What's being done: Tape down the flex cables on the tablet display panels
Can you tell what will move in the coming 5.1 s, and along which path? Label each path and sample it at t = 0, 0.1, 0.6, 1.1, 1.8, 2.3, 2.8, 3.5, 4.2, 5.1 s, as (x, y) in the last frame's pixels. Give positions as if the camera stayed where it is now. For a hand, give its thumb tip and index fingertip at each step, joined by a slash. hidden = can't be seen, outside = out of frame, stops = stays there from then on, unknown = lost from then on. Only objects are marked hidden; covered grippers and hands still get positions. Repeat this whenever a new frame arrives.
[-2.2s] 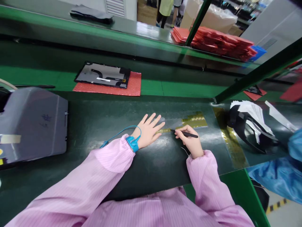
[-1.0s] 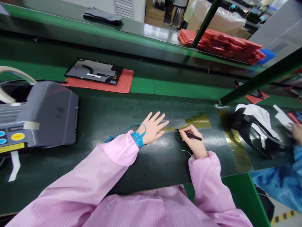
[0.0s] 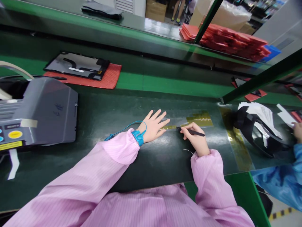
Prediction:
black tweezers: (192, 132) (193, 131) (197, 131) (192, 125) (196, 124) (199, 119) (193, 114) (177, 111) (176, 110) (211, 83)
tablet display panel with flex cable: (246, 87) (246, 87) (246, 87) (246, 87) (246, 87) (246, 87) (246, 87) (246, 87) (246, 87) (209, 80)
red bubble-wrap sleeve: (251, 94) (251, 94) (251, 94) (251, 94) (251, 94) (251, 94) (251, 94) (251, 94) (251, 94) (211, 79)
white tape strip: (14, 164) (14, 164) (14, 164) (14, 164) (53, 163) (162, 140) (164, 140) (165, 139) (165, 140) (174, 133)
small yellow tape piece: hidden hidden (177, 127) (175, 123) (178, 120) (186, 114) (185, 112) (162, 110) (160, 107) hidden
left hand: (165, 130)/(169, 120) (165, 130)/(169, 120) (164, 130)/(169, 120) (46, 178)/(75, 164) (58, 167)/(69, 175) (151, 142)/(161, 133) (155, 143)/(161, 134) (156, 144)/(162, 135) (156, 145)/(161, 136) (165, 137)/(173, 122)
right hand: (181, 127)/(184, 130) (181, 127)/(184, 130) (186, 126)/(188, 132) (185, 122)/(189, 127) (189, 119)/(191, 125) (199, 114)/(196, 121) (193, 110)/(193, 116) (173, 107)/(175, 113) (171, 106)/(172, 111) (205, 91)/(202, 88)

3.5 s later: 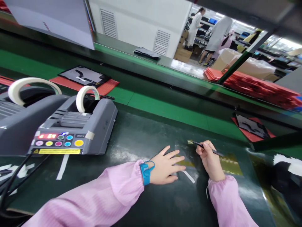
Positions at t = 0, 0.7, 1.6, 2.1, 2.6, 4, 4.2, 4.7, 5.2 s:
black tweezers: (207, 148) (206, 147) (242, 123) (226, 127) (203, 134) (207, 173) (206, 177) (206, 214) (207, 226)
tablet display panel with flex cable: (252, 127) (252, 127) (240, 119) (235, 117) (191, 123) (179, 171) (177, 170) (179, 168) (180, 167)
red bubble-wrap sleeve: (253, 130) (253, 130) (242, 121) (236, 119) (193, 133) (177, 170) stops
white tape strip: (189, 176) (188, 177) (200, 172) (167, 117) (157, 112) (116, 189) (121, 180) (157, 221) outside
small yellow tape piece: (190, 142) (188, 138) hidden hidden hidden hidden hidden (179, 202) (180, 203)
left hand: (178, 179)/(185, 170) (178, 180)/(185, 170) (189, 174)/(201, 159) (183, 129)/(176, 119) (182, 122)/(162, 110) (141, 210)/(133, 178) (141, 196)/(142, 170) (156, 210)/(170, 188) (161, 207)/(176, 194)
right hand: (203, 143)/(203, 149) (202, 141)/(201, 145) (234, 130)/(231, 127) (224, 120)/(221, 119) (191, 132)/(200, 132) (195, 168)/(204, 169) (196, 173)/(206, 174) (200, 208)/(196, 209) (196, 219)/(202, 224)

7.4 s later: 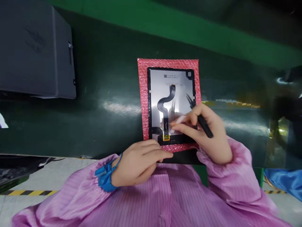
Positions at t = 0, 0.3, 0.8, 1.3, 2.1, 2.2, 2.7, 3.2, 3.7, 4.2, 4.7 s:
black tweezers: (200, 117) (181, 102) (178, 101) (192, 80) (249, 133) (250, 137) (232, 131) (237, 133) (228, 130) (228, 129) (237, 134)
tablet display panel with flex cable: (172, 105) (170, 105) (167, 103) (168, 107) (183, 79) (185, 53) outside stops
red bubble-wrap sleeve: (170, 105) (170, 105) (170, 105) (170, 105) (182, 80) (184, 56) outside stops
white tape strip: (177, 123) (157, 104) (155, 104) (158, 110) (168, 82) (170, 55) outside stops
clear film with yellow tape pieces: hidden hidden hidden hidden (227, 114) (226, 117) (215, 111) (204, 107) (204, 107) (204, 107) (209, 107)
left hand: (156, 156)/(175, 157) (147, 131)/(160, 126) (151, 127)/(161, 117) (152, 131)/(163, 123) (156, 115)/(167, 108) (156, 93)/(162, 85) (193, 69)/(194, 43) (176, 123)/(185, 112) (176, 123)/(186, 112) (176, 123)/(186, 112) (195, 123)/(194, 114)
right hand: (174, 130)/(196, 128) (159, 110)/(178, 109) (156, 108)/(175, 107) (170, 82)/(185, 75) (226, 129)/(234, 129) (229, 133)/(235, 132) (214, 128)/(216, 126) (240, 128)/(228, 122) (216, 124)/(211, 123) (216, 123)/(210, 121) (220, 128)/(217, 124)

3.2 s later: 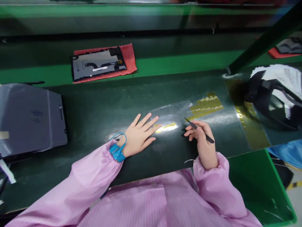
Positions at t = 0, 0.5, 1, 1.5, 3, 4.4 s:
black tweezers: (200, 131) (194, 131) (193, 130) (186, 135) (176, 122) (209, 116)
white tape strip: (7, 171) (7, 171) (7, 171) (7, 171) (7, 171) (9, 178)
clear film with yellow tape pieces: (171, 118) (170, 118) (170, 118) (168, 118) (180, 113) (180, 113)
small yellow tape piece: hidden hidden hidden (161, 129) (150, 124) hidden
left hand: (154, 138)/(160, 126) (155, 138)/(161, 125) (155, 138)/(161, 126) (154, 136)/(159, 128) (143, 127)/(145, 120) outside/(7, 169)
right hand: (199, 127)/(192, 124) (183, 129)/(183, 128) (182, 128)/(181, 127) (174, 133)/(173, 131) (166, 115)/(171, 121) (200, 115)/(200, 110)

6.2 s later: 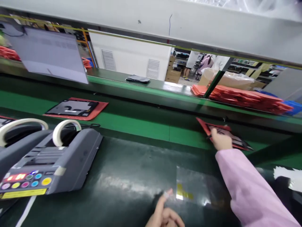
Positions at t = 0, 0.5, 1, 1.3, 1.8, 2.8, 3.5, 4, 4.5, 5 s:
black tweezers: hidden outside (170, 199) (170, 206) (251, 201) outside outside outside outside outside
tablet display panel with flex cable: (229, 137) (163, 182) outside outside (203, 180) (138, 209) (142, 200) (141, 199) (142, 197) (143, 196)
red bubble-wrap sleeve: (223, 134) (156, 204) outside outside (142, 202) (146, 189) stops
white tape strip: hidden (107, 190) (104, 211) (98, 223) (98, 200) outside outside outside outside outside
right hand: (212, 135)/(211, 134) (187, 225)/(172, 226) outside/(163, 213) (156, 223)/(164, 205) (224, 189)/(244, 192) outside outside outside outside outside

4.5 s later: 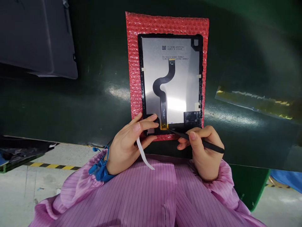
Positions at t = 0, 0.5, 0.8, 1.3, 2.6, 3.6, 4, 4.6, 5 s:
black tweezers: (198, 141) (198, 140) (197, 141) (226, 159) (174, 72) (196, 55) (260, 88) (273, 94) (283, 89)
tablet display panel with flex cable: (171, 84) (171, 83) (170, 83) (171, 86) (165, 83) (170, 89) (171, 89) outside outside
red bubble-wrap sleeve: (168, 77) (168, 77) (168, 77) (168, 77) (168, 77) (168, 77) (168, 87) outside outside
white tape strip: (143, 155) (145, 155) (157, 159) (165, 168) (152, 86) (156, 95) (157, 93) outside outside
clear film with yellow tape pieces: (235, 95) (235, 95) (235, 95) (235, 95) (235, 95) hidden hidden (251, 84) (257, 83)
left hand: (155, 137)/(145, 122) (156, 137)/(152, 125) (151, 136)/(167, 132) (160, 173)/(181, 155) (139, 112)/(151, 104) (154, 123)/(161, 112) (156, 137)/(169, 125) (163, 58)/(170, 46) outside
right hand: (190, 133)/(192, 143) (187, 133)/(190, 142) (185, 134)/(189, 142) (205, 181)/(206, 173) (149, 93)/(174, 85) (170, 49)/(187, 51) (232, 80)/(250, 82) (251, 92)/(268, 85) (263, 85)/(271, 81)

